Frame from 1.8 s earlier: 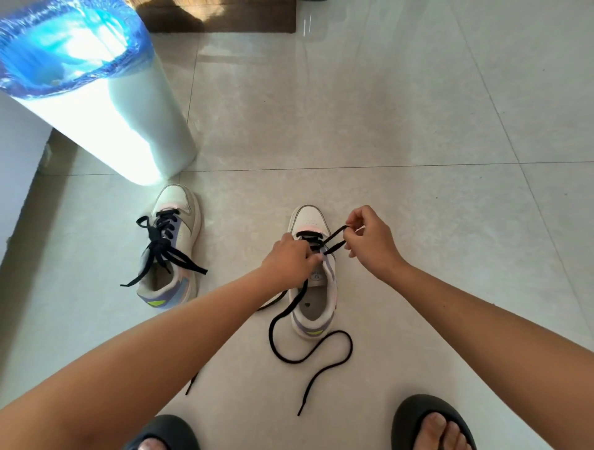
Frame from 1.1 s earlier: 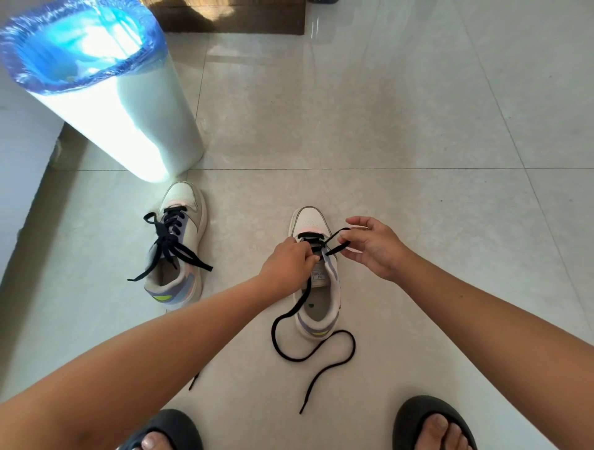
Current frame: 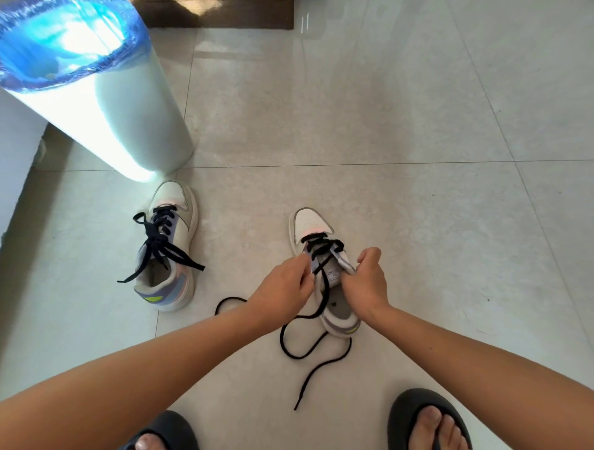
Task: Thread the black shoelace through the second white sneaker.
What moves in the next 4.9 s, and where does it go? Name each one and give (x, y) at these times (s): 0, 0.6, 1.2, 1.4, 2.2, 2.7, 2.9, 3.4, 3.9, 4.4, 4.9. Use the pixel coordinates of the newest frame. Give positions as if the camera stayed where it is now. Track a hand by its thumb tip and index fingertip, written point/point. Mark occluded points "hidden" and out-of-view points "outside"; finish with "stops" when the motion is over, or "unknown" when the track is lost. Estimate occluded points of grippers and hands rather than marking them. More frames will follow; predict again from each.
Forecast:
white sneaker with lavender panels: (325, 271) (323, 270) (323, 271) (323, 272) (328, 272) (325, 278) (323, 280) (317, 281) (318, 281) (321, 284) (323, 283)
black shoelace: (322, 251) (324, 256) (319, 256) (321, 262) (330, 249) (323, 256) (322, 258) (316, 269) (314, 266) (312, 256) (316, 270)
left hand: (311, 270)/(305, 278) (313, 320)/(300, 327) (313, 253)/(307, 242) (319, 248)/(316, 240) (329, 253)/(322, 255) (328, 275)/(319, 278) (323, 279)/(314, 283) (295, 296)/(294, 309) (279, 269)/(275, 279) (293, 221)/(288, 225) (255, 273)/(253, 273)
right hand: (348, 271)/(358, 262) (339, 276)/(346, 268) (326, 250)/(328, 249) (326, 245)/(325, 245) (337, 273)/(349, 273) (339, 278)/(347, 281) (338, 281)/(347, 282) (322, 300)/(319, 307) (322, 285)/(325, 282) (314, 249)/(305, 236) (323, 266)/(317, 256)

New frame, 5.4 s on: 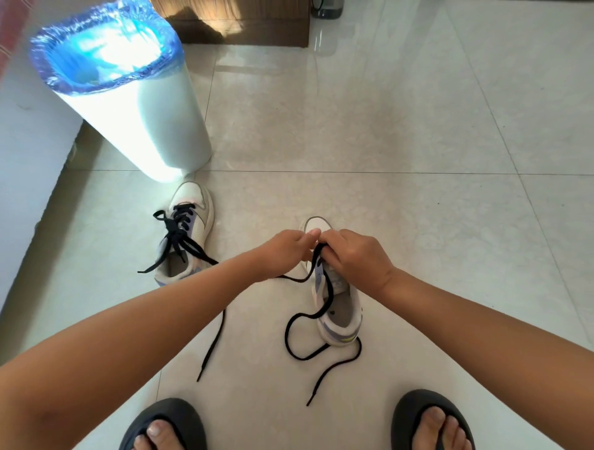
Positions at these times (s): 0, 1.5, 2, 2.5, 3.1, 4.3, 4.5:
white sneaker with lavender panels: (332, 280) (384, 262) (372, 258) (366, 255) outside hidden hidden
black shoelace: (318, 255) (402, 239) (387, 247) (382, 245) outside hidden outside
left hand: (320, 227)/(324, 252) (454, 152)/(439, 177) unknown
right hand: (326, 238)/(328, 244) (534, 134)/(484, 183) (410, 233)/(404, 240) (388, 242)/(379, 237) outside outside outside

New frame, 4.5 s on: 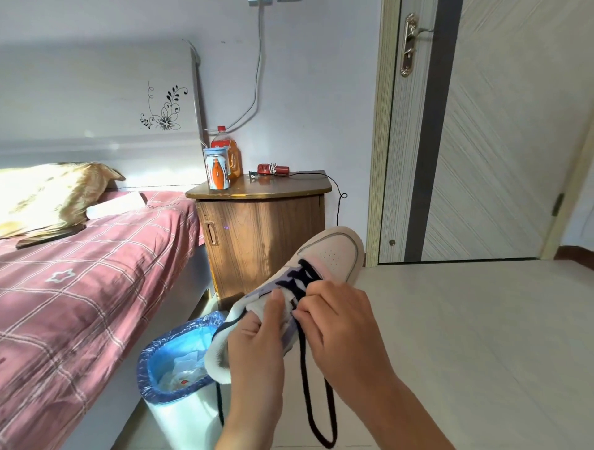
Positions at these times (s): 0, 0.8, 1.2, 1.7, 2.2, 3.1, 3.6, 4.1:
white sneaker with lavender panels: (286, 295) (290, 307) (291, 303) (289, 312) (297, 331) (291, 313) (286, 305) (290, 305)
black shoelace: (299, 284) (300, 295) (312, 293) (311, 310) (308, 327) (304, 297) (301, 291) (307, 289)
left hand: (280, 291)/(291, 311) (283, 301)/(296, 301) (288, 300)/(302, 317) (291, 301)/(294, 328) (287, 310)/(297, 325) (288, 305)/(305, 318) (278, 299)/(297, 301) (289, 304)/(306, 312)
right hand: (302, 302)/(302, 309) (304, 314)/(300, 307) (304, 313)/(304, 312) (302, 313)/(315, 278) (304, 317)/(298, 303) (307, 307)/(311, 308) (310, 313)/(308, 311) (310, 303)/(310, 304)

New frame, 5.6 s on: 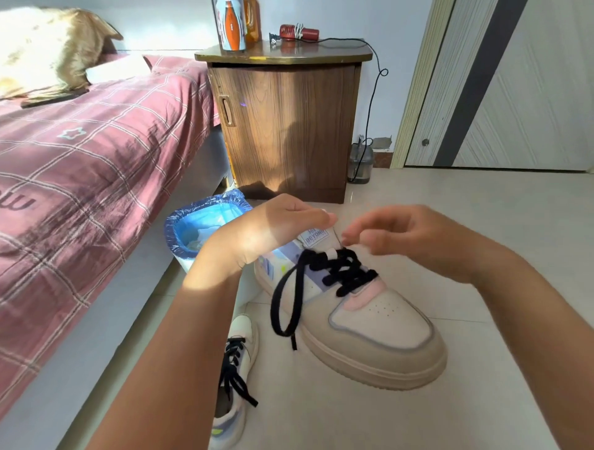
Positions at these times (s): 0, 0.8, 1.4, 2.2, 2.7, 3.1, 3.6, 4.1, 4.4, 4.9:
white sneaker with lavender panels: (345, 302) (341, 308) (345, 301) (376, 291) (372, 237) (374, 221) (405, 184) (374, 236) (383, 318) (392, 413)
black shoelace: (334, 267) (340, 279) (351, 273) (373, 200) (373, 200) (373, 200) (373, 200) (373, 200) (373, 200) (384, 398)
left hand: (339, 219)/(307, 245) (338, 226)/(298, 244) (344, 226)/(302, 249) (331, 268)/(340, 251) (349, 225)/(346, 223) (346, 206)/(351, 204) (344, 200)/(376, 195) (354, 252)/(372, 244) (397, 346)/(408, 350) (383, 435)/(374, 447)
right hand: (355, 245)/(353, 239) (342, 273)/(344, 254) (361, 235)/(372, 240) (363, 208)/(365, 214) (370, 184)/(363, 181) (381, 165)/(374, 169) (407, 143)/(392, 144) (359, 266)/(367, 235) (393, 331)/(391, 319) (400, 399)/(396, 381)

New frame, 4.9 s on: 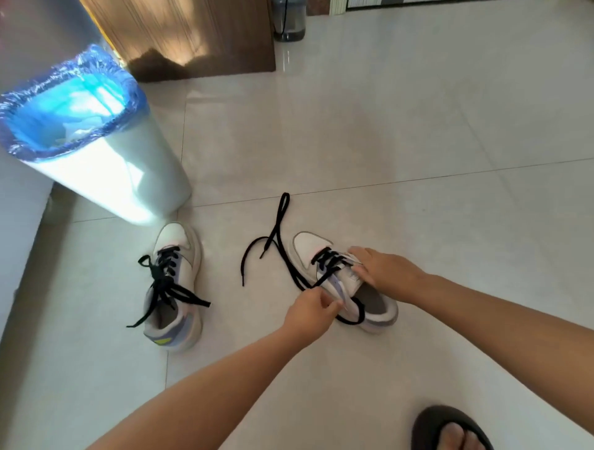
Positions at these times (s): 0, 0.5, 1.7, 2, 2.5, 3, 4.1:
white sneaker with lavender panels: (342, 280) (348, 280) (368, 275) stops
black shoelace: (323, 269) (335, 274) (356, 263) (359, 250) (367, 241) (352, 270) (336, 249)
left hand: (339, 299)/(331, 311) (376, 319)/(361, 329) (308, 158)/(325, 165) (337, 242)/(349, 236) (345, 270)/(353, 281) (333, 299)/(335, 307) (329, 133)/(326, 129)
right hand: (353, 265)/(348, 250) (381, 286)/(379, 268) (351, 238)/(344, 249) (365, 187)/(352, 192) (407, 130)/(395, 139) (459, 94)/(437, 104) (322, 235)/(320, 250)

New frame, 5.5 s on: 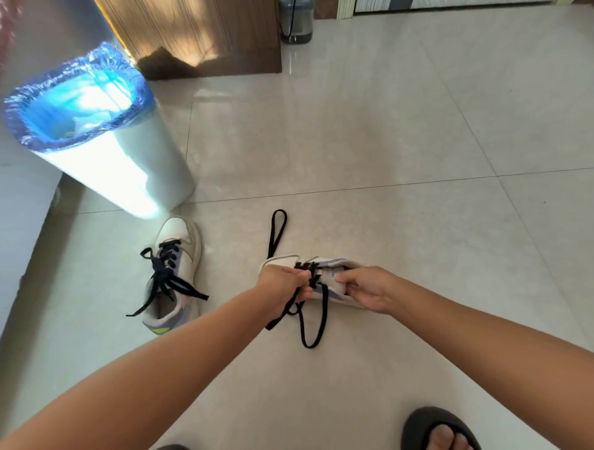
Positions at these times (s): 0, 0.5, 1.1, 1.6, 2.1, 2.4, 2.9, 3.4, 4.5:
white sneaker with lavender panels: (323, 280) (316, 210) (318, 149) (313, 133) (319, 118) (322, 112) (332, 83) (346, 52) (399, 58)
black shoelace: (311, 283) (314, 212) (321, 174) (317, 165) (319, 151) (323, 145) (321, 124) (333, 115) (340, 118)
left hand: (309, 275)/(307, 279) (308, 219)/(311, 234) (318, 192)/(326, 206) (325, 185)/(326, 199) (303, 166)/(308, 170) (302, 164)/(311, 161) (314, 151)/(321, 143) (332, 138)/(337, 129) (348, 138)/(350, 139)
right hand: (332, 277)/(330, 269) (340, 217)/(334, 211) (356, 183)/(344, 170) (357, 178)/(351, 165) (357, 173)/(353, 163) (356, 171)/(354, 162) (346, 160)/(343, 147) (362, 154)/(358, 147) (353, 175)/(357, 184)

